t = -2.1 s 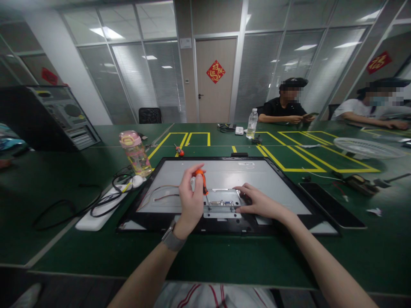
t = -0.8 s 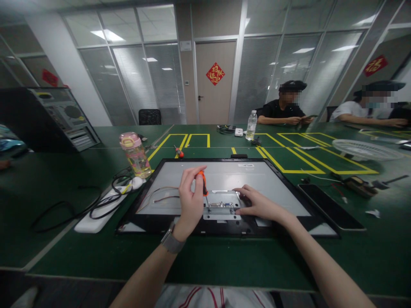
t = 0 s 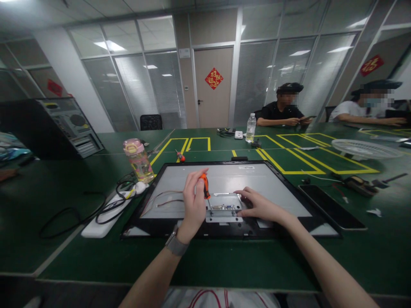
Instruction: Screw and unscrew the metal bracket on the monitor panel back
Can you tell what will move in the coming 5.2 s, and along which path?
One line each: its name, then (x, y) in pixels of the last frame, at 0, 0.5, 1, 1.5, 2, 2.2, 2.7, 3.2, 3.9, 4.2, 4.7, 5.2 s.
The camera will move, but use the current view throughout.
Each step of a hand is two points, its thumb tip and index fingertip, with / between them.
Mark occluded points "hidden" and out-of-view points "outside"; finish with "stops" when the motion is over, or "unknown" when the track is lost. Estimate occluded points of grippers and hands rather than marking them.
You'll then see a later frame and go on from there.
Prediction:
left hand: (201, 179)/(208, 171) (200, 179)/(208, 169) (208, 179)/(214, 172) (207, 179)/(213, 173) (208, 178)/(212, 173) (205, 177)/(212, 171) (209, 180)/(214, 174) (210, 181)/(216, 175) (211, 182)/(216, 176) (210, 181)/(214, 178) (206, 179)/(213, 175) (209, 179)/(213, 172)

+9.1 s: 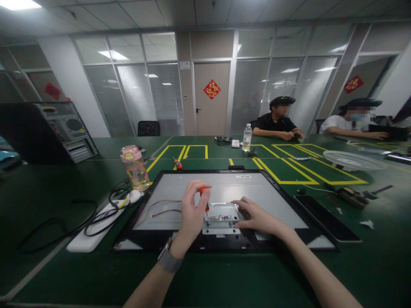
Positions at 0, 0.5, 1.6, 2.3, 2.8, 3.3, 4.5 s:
orange and black screwdriver: (206, 204) (206, 203) (205, 198) (213, 201) (221, 204) stops
left hand: (206, 189)/(211, 188) (209, 190)/(211, 186) (205, 188)/(205, 180) (211, 190)/(207, 184) (218, 197)/(221, 187) (214, 193)/(220, 187) (213, 194)/(219, 188)

